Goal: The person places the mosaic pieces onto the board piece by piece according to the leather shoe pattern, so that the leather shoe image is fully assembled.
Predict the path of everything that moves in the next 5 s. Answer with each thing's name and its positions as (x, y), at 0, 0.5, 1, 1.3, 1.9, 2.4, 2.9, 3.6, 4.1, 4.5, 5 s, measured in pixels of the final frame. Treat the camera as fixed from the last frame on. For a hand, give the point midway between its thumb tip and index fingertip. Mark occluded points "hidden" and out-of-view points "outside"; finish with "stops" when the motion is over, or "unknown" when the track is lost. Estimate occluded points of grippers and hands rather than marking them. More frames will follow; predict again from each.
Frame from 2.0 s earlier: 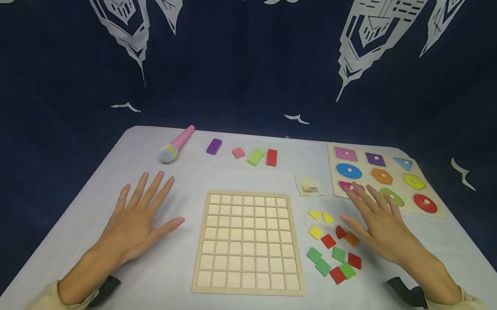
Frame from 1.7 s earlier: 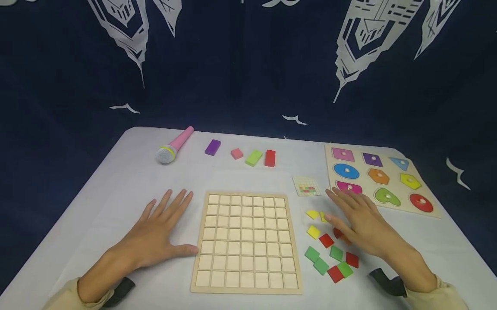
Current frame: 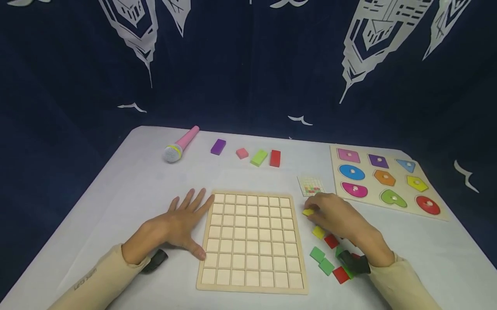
yellow quarter-circle tile: (308, 212) (273, 210) (234, 227) (228, 232) stops
yellow quarter-circle tile: (331, 219) (331, 219) (331, 219) (331, 219) (331, 219) (331, 219) (331, 219) (330, 219) (327, 217) (304, 221) (270, 227)
right hand: (311, 214) (279, 213) (240, 230) (234, 236) (238, 240) (251, 241) (301, 219) (332, 222) (328, 221) (307, 223) (275, 229)

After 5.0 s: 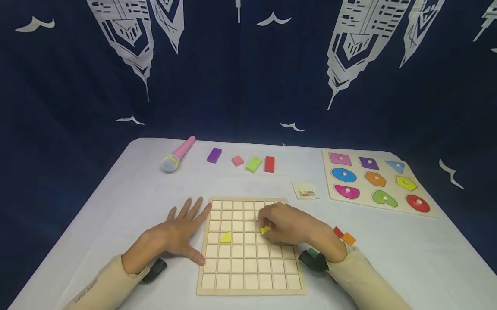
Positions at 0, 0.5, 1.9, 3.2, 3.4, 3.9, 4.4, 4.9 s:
yellow quarter-circle tile: (265, 229) (249, 235) stops
yellow square tile: (313, 233) (313, 233) (313, 233) (313, 233) (314, 233) (311, 229) (287, 228) (252, 232)
right hand: (270, 231) (254, 238) (257, 250) (316, 236) (315, 237) (313, 231) (294, 234) (262, 237)

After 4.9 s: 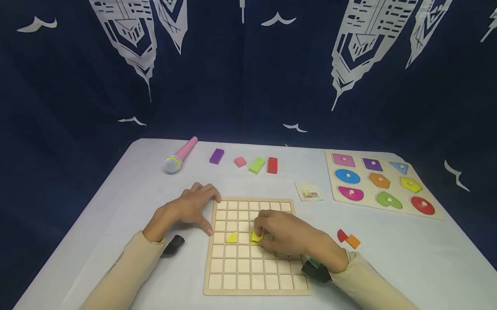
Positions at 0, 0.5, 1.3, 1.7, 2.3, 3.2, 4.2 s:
yellow square tile: (257, 235) (245, 246) stops
orange square tile: (353, 242) (353, 242) (353, 242) (353, 242) (353, 242) (353, 242) (342, 231)
right hand: (266, 239) (255, 250) (257, 261) (256, 265) (268, 249) (353, 242) (343, 236)

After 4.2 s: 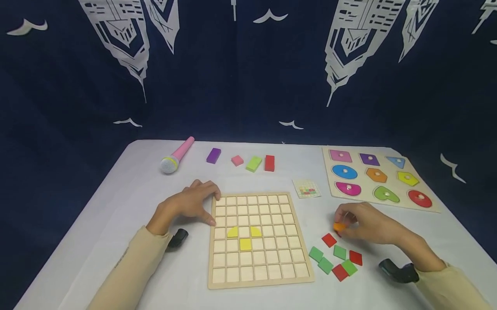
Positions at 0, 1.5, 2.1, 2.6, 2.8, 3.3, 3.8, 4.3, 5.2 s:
orange square tile: (339, 226) (234, 239) (230, 247) stops
right hand: (340, 232) (239, 243) (239, 252) (250, 262) (267, 265) (325, 259) (347, 261) (348, 261) (341, 253)

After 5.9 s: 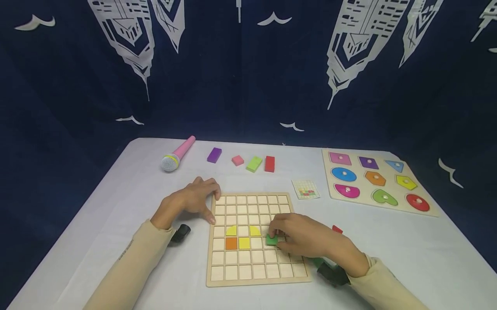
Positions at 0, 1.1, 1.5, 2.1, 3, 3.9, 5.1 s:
green square tile: (272, 240) (256, 243) stops
green square tile: (317, 260) (317, 260) (317, 260) (317, 260) (315, 252) (271, 244) (230, 258)
right hand: (281, 242) (265, 244) (270, 253) (307, 256) (316, 254) (276, 247) (235, 262)

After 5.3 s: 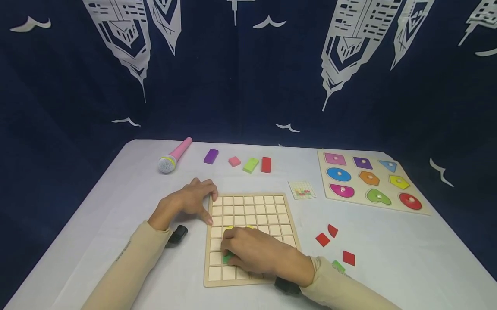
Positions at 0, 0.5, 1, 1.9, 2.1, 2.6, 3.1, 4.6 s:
red square tile: (322, 239) (322, 239) (322, 239) (322, 240) (321, 239) (304, 236) (272, 242) (241, 256)
right hand: (233, 262) (248, 259) (297, 245) (326, 240) (325, 240) (308, 237) (277, 243) (246, 261)

